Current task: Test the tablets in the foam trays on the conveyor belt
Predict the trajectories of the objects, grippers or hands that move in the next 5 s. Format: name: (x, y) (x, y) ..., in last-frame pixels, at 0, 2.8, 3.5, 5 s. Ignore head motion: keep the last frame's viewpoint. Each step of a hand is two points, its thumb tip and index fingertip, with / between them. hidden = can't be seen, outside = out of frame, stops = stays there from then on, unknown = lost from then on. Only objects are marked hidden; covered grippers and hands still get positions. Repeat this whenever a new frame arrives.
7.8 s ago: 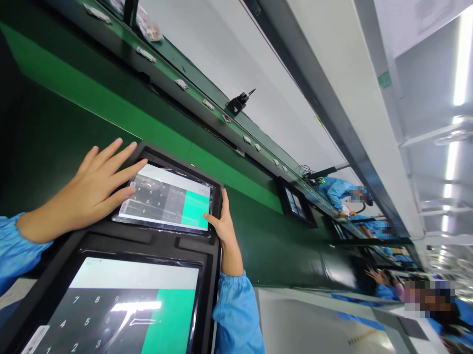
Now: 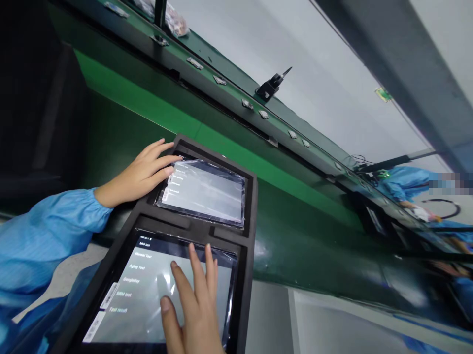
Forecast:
black foam tray with two tablets: (191, 228) (333, 184) (338, 200) (338, 200)
black foam tray with two tablets: hidden (210, 233) (200, 233) (195, 229)
black tablet with protective film: hidden (222, 251) (186, 283) (180, 283)
left hand: (170, 170)/(179, 159) (196, 177)/(205, 172) (201, 167)/(197, 164) (200, 163)/(193, 163)
right hand: (171, 295)/(171, 263) (313, 196)/(315, 196) (178, 240)/(176, 226) (224, 333)/(227, 288)

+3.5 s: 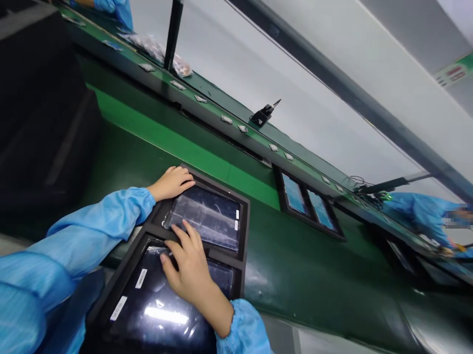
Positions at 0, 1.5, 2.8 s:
left hand: (194, 186)/(190, 182) (192, 182)/(187, 181) (164, 341)/(171, 318)
right hand: (164, 257)/(164, 243) outside/(212, 314) (230, 202)/(222, 199)

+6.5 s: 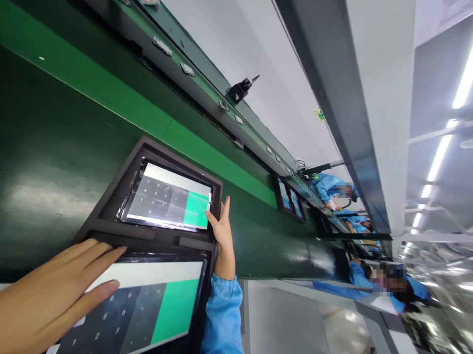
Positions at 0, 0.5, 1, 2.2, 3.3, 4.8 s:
right hand: (206, 210)/(229, 195) (208, 209)/(229, 195) (206, 212)/(226, 195) (178, 231)/(173, 217) (182, 307)/(213, 264) (187, 295)/(216, 264)

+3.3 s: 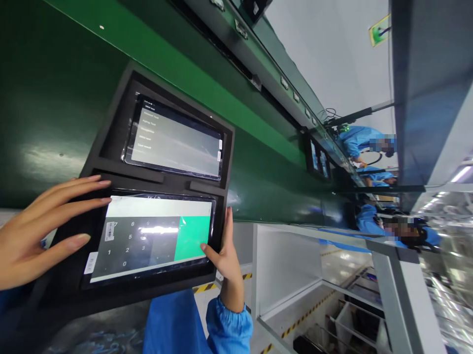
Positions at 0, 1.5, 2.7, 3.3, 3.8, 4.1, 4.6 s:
black foam tray with two tablets: (166, 182) (166, 183) (169, 174) (187, 138) stops
black tablet with protective film: (154, 236) (155, 235) (159, 225) (177, 184) stops
left hand: (82, 232)/(106, 201) (56, 254)/(97, 217) (80, 248)/(83, 202) (158, 70)/(167, 70) (160, 65)/(172, 66) (160, 65)/(171, 69) (161, 65)/(171, 70)
right hand: (203, 240)/(230, 209) (207, 232)/(233, 209) (171, 277)/(178, 255) (200, 223)/(207, 201) (196, 201)/(190, 186) (172, 181)/(166, 158) (183, 186)/(186, 168)

